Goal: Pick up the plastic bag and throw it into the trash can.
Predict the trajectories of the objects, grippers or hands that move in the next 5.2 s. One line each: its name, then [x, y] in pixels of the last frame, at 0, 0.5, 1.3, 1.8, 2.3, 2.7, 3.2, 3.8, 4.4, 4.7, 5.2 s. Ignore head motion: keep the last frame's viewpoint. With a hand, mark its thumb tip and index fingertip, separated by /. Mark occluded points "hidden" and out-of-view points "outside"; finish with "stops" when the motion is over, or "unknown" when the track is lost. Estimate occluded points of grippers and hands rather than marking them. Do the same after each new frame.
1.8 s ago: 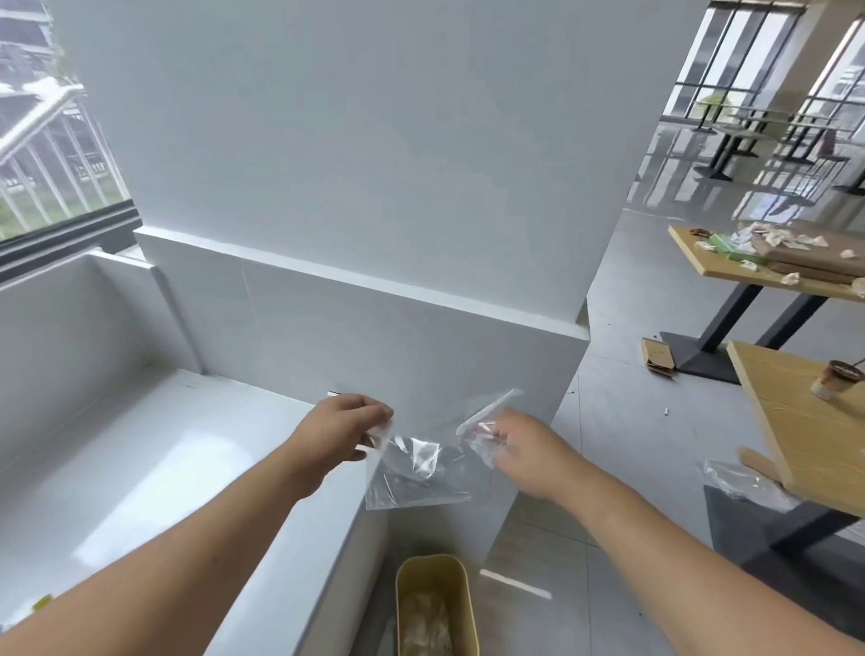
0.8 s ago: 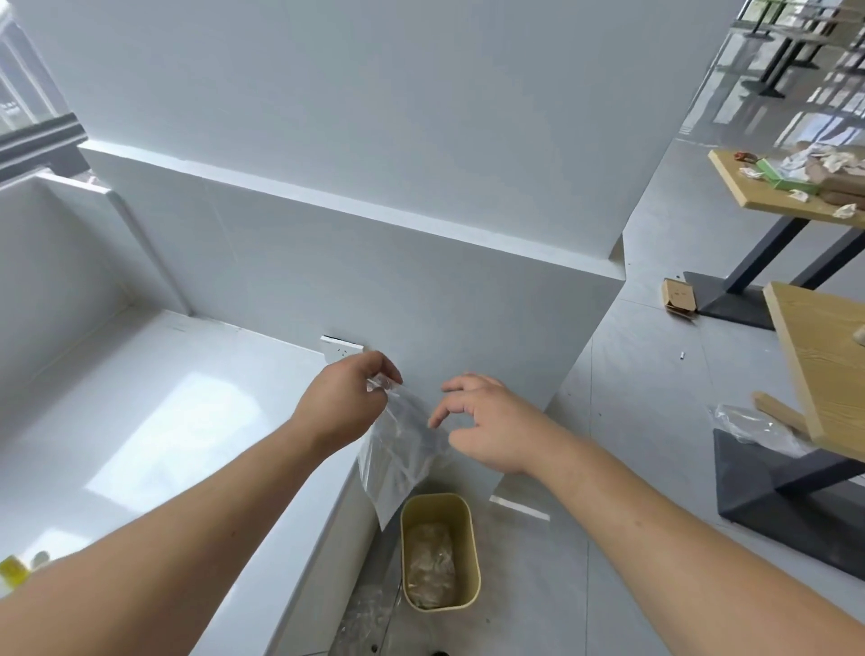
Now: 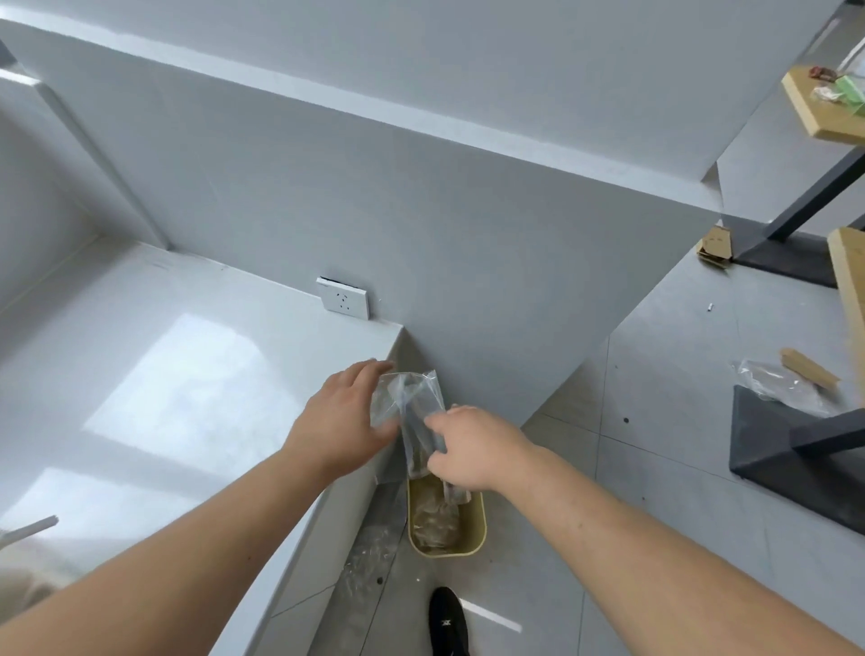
clear plastic bag: [418, 426] [417, 451] [417, 474] [431, 476] [430, 479] [427, 479] [430, 480] [435, 497] stops
left hand: [398, 415]/[387, 361] [377, 446]/[364, 391] [376, 447]/[363, 394] [377, 449]/[365, 396] [378, 450]/[364, 397] [378, 450]/[365, 397] [377, 451]/[364, 397] [376, 448]/[364, 396] [382, 444]/[365, 395] [387, 439]/[365, 390] [360, 416]/[325, 354]
right hand: [436, 456]/[430, 430] [426, 467]/[428, 453] [417, 487]/[427, 482] [434, 494]/[440, 498] [430, 500]/[436, 498] [424, 496]/[428, 489] [425, 500]/[430, 496] [427, 502]/[434, 493] [429, 476]/[441, 450] [428, 460]/[440, 430] [404, 411]/[418, 356]

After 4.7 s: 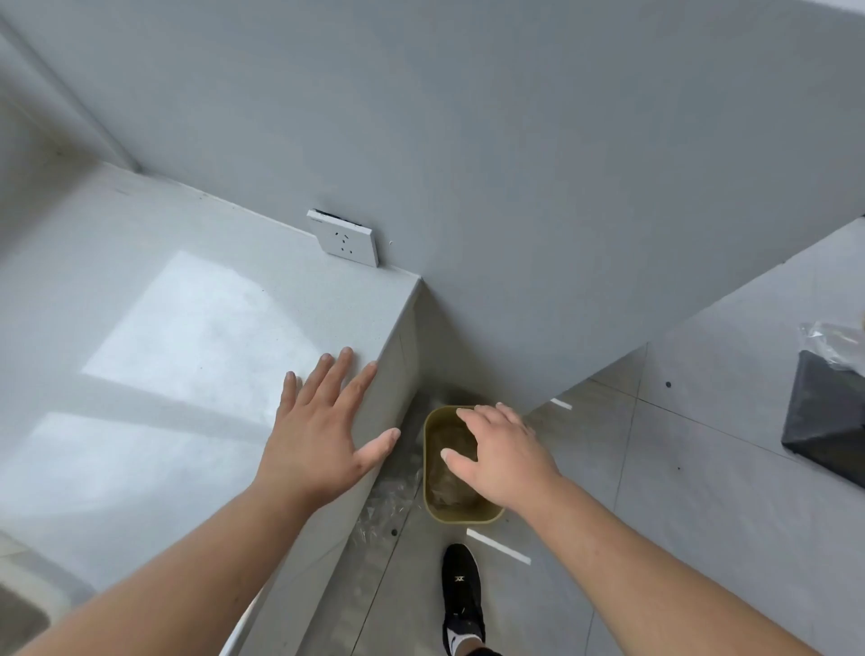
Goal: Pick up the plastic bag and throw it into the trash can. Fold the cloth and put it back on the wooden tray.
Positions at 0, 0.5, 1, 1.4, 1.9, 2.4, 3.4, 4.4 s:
left hand: [394, 424]/[369, 359] [348, 413]/[305, 320] [133, 412]/[60, 246] outside unknown
right hand: [445, 445]/[461, 405] [413, 402]/[435, 323] [254, 363]/[297, 234] outside/[9, 167] outside unknown

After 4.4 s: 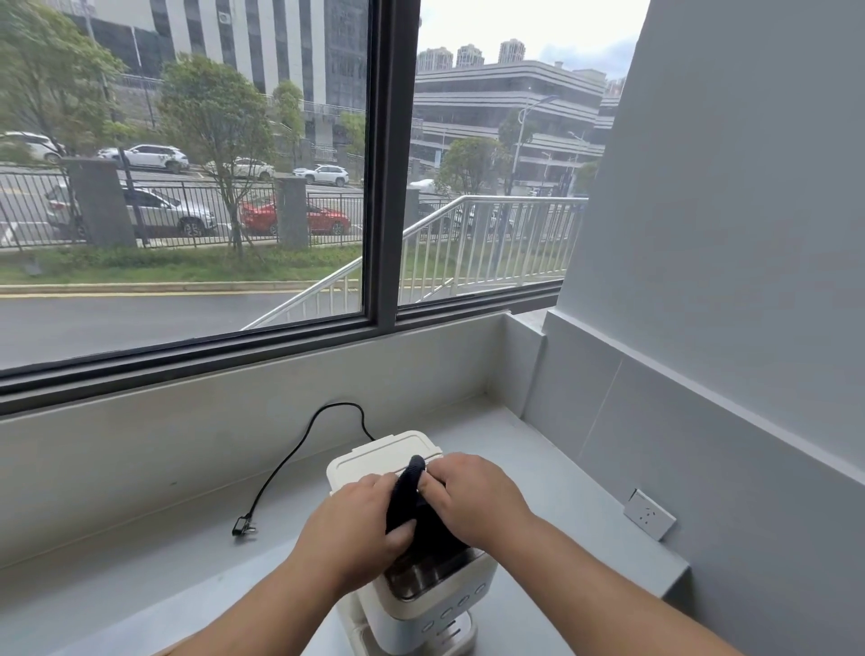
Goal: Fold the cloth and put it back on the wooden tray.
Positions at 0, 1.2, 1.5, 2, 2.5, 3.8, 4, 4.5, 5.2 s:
dark navy cloth: [414, 511] [420, 448] [411, 460] [368, 468] [317, 490] [133, 562] [131, 554] [95, 521] [66, 551]
left hand: [412, 520]/[402, 502] [409, 396]/[424, 388] [371, 393]/[388, 382] [344, 421]/[301, 438] [277, 503]/[275, 558] outside outside outside [62, 539]/[60, 544]
right hand: [422, 473]/[445, 497] [404, 433]/[409, 434] [409, 401]/[416, 430] [381, 379]/[354, 406] [341, 398]/[289, 433] [255, 473]/[256, 453] [246, 466]/[240, 449] [161, 421]/[160, 422] [17, 461]/outside

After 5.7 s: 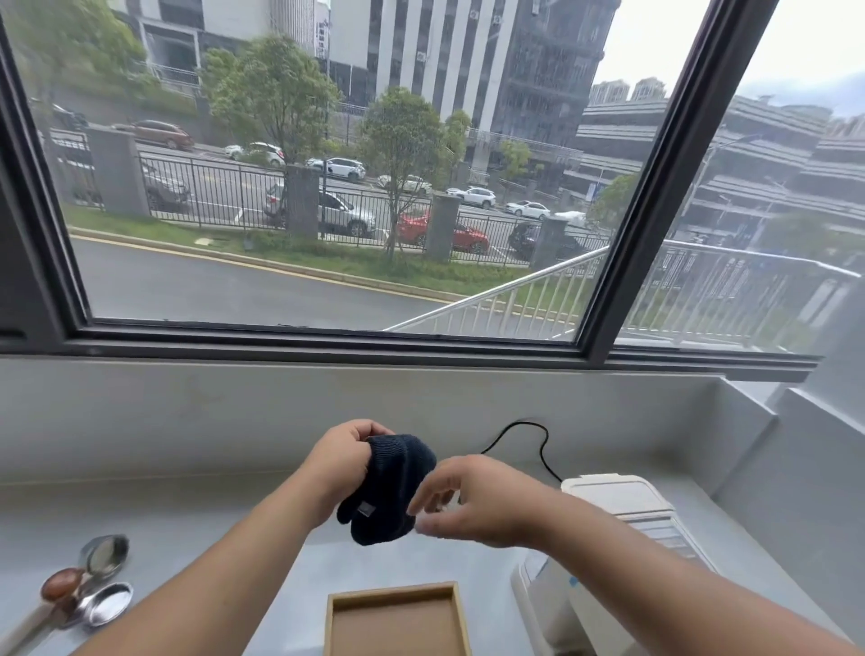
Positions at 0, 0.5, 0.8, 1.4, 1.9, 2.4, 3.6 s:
dark navy cloth: [388, 487] [418, 484] [431, 480] [442, 495] [421, 564] [409, 615] outside
left hand: [383, 457]/[395, 454] [426, 443]/[432, 442] [423, 442]/[441, 444] [424, 488]/[421, 474] [394, 560]/[394, 545] [381, 612]/[382, 593] [369, 655]/[362, 638]
right hand: [415, 521]/[408, 508] [443, 456]/[422, 460] [446, 473]/[424, 459] [458, 479]/[449, 468] [445, 555]/[439, 549] [434, 603]/[429, 600] [420, 650]/[436, 647]

